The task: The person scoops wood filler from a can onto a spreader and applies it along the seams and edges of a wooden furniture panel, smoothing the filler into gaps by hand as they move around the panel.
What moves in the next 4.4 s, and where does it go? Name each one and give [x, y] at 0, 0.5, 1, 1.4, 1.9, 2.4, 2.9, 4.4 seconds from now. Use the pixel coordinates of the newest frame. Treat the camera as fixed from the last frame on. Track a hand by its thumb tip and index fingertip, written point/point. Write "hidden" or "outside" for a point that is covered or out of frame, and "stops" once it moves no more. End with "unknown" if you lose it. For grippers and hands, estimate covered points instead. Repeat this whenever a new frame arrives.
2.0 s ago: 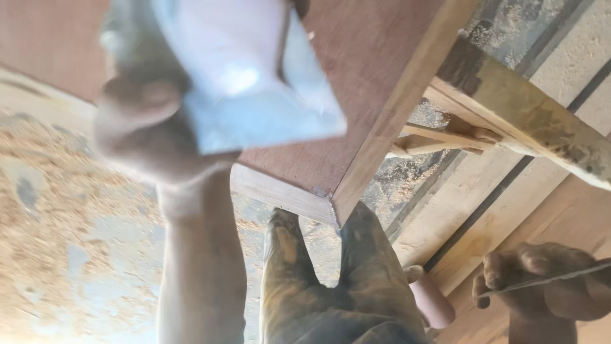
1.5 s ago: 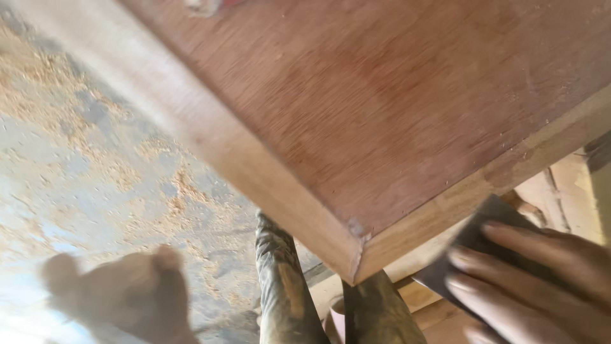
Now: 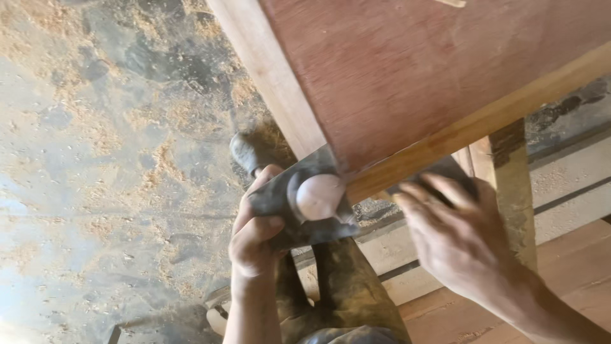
metal plate with blob of pink filler: [304, 199] [333, 193] [304, 142] [304, 153] [298, 132] [293, 129] [299, 125] [245, 133]
thin dark metal spreader: [434, 186] [405, 196] [422, 171] [448, 148] [484, 132] [510, 123] [476, 140] [398, 144]
left hand: [270, 223]/[296, 183] [307, 196]/[325, 158] [272, 154]/[290, 118] [267, 168]/[290, 122] [268, 160]/[282, 125] [273, 157]/[272, 132] [270, 160]/[279, 114] [216, 167]/[227, 116]
right hand: [407, 212]/[399, 191] [385, 238]/[376, 223] [406, 205]/[401, 193] [419, 181]/[417, 165] [456, 161]/[453, 147] [479, 153]/[471, 137] [441, 162]/[437, 143] [385, 185]/[372, 168]

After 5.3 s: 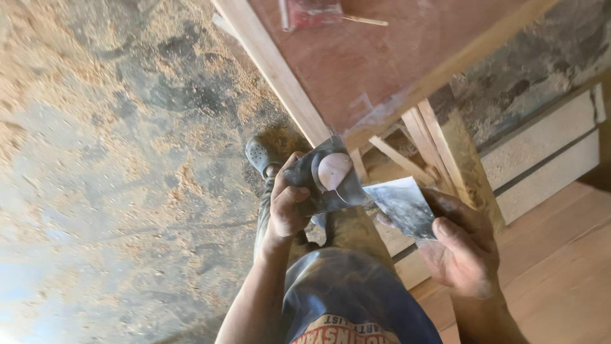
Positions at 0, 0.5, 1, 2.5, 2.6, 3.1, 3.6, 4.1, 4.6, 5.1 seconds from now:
metal plate with blob of pink filler: [325, 176] [459, 246] [546, 275] outside outside [574, 173] [509, 172] [420, 145] [425, 148] [447, 148]
thin dark metal spreader: [403, 206] [563, 316] outside outside outside outside outside [468, 70] [442, 63] [466, 47]
left hand: [300, 194]/[318, 163] [434, 259]/[454, 225] [535, 277]/[548, 246] outside outside [570, 198]/[545, 160] [507, 194]/[480, 162] [410, 159]/[396, 135] [414, 159]/[407, 145] [431, 164]/[429, 154]
right hand: [444, 221]/[416, 190] outside/[574, 307] outside/[602, 342] outside outside outside outside [484, 72]/[470, 64] [442, 77]/[431, 69] [462, 61]/[453, 54]

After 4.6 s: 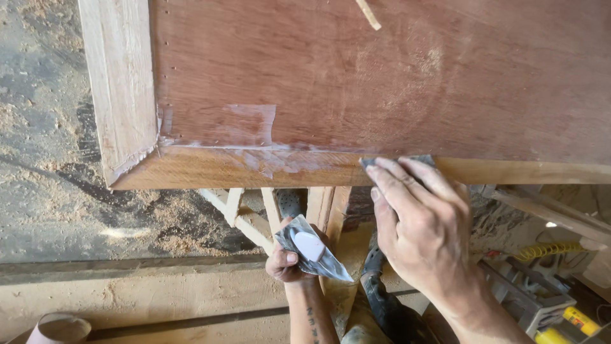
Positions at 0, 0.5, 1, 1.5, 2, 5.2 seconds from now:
metal plate with blob of pink filler: [310, 248] [333, 264] [357, 259] [389, 250] [378, 241] hidden
thin dark metal spreader: [398, 167] [432, 169] [461, 172] [493, 168] [468, 172] hidden
left hand: [289, 253]/[294, 229] [305, 271]/[310, 256] [330, 274]/[340, 257] [362, 263]/[374, 243] [353, 254]/[366, 229] [371, 195]/[376, 129]
right hand: [387, 185]/[382, 164] [417, 182]/[414, 166] [452, 177]/[444, 165] [478, 178]/[475, 167] [458, 173]/[451, 162] unknown

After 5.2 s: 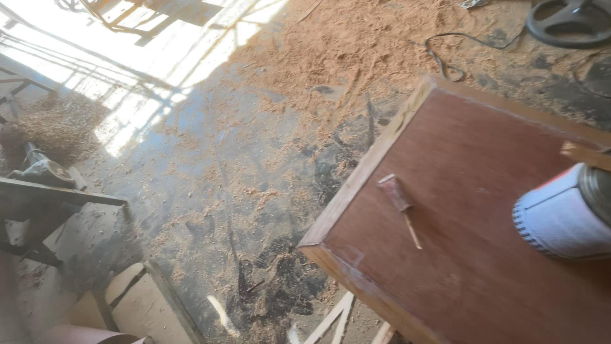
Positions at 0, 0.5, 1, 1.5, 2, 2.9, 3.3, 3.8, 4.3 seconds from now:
left hand: [390, 334]/[415, 310] outside outside outside outside outside outside outside outside

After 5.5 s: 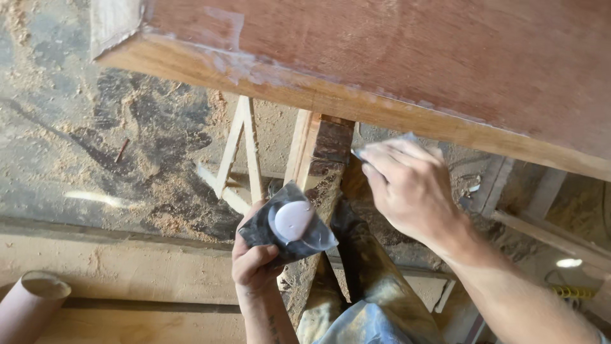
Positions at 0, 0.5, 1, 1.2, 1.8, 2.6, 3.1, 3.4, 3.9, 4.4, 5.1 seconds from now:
metal plate with blob of pink filler: [288, 225] [370, 201] [471, 211] [494, 224] [543, 238] [528, 62] [533, 75] [547, 76] [536, 79] [546, 81] [547, 92]
thin dark metal spreader: [387, 149] [455, 224] [511, 252] [574, 241] [603, 259] [534, 173] [528, 167] [544, 163] [562, 162] [534, 168] [513, 154]
left hand: [267, 249]/[278, 210] [353, 222]/[358, 182] [461, 223]/[457, 190] [492, 233]/[473, 197] [534, 253]/[538, 230] [525, 54]/[523, 47] [522, 57]/[521, 63] [538, 59]/[539, 64] [527, 64]/[529, 71] [527, 69]/[542, 69] [541, 73]/[547, 69]
right hand: [373, 168]/[368, 159] [491, 229]/[459, 209] [505, 259]/[497, 240] [561, 265]/[568, 250] [602, 278]/[607, 263] [514, 192]/[522, 176] [506, 174]/[505, 164] [519, 171]/[520, 164] [530, 171]/[535, 166] [514, 168]/[514, 163] [484, 151]/[480, 146]

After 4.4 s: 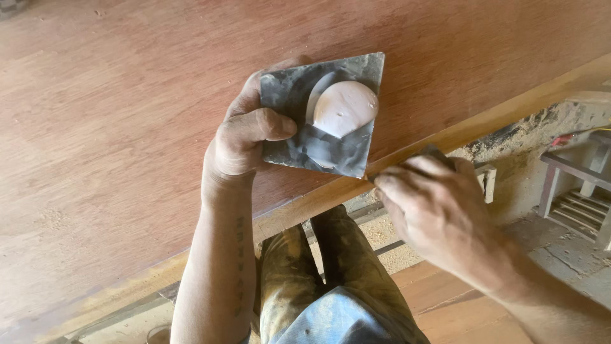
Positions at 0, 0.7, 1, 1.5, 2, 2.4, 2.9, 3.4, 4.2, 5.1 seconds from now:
metal plate with blob of pink filler: [323, 117] [342, 118] [319, 98] [294, 103] [398, 38] [495, 10] [460, 16] [494, 5] [510, 10] [509, 13]
thin dark metal spreader: [412, 169] [362, 187] [333, 226] [478, 129] [498, 111] [522, 112] [564, 96] [546, 88] [462, 153] outside
left hand: [282, 128]/[312, 97] [306, 116]/[343, 59] [272, 102]/[323, 48] [240, 113]/[274, 86] [354, 31]/[400, 4] outside outside outside [472, 1]/outside outside
right hand: [387, 181]/[386, 173] [327, 200]/[320, 197] [322, 241]/[319, 233] [436, 154]/[439, 142] [456, 138]/[458, 128] [480, 131]/[483, 123] [520, 112]/[525, 103] [498, 114]/[508, 111] [427, 170]/[432, 166] [582, 92]/[584, 89]

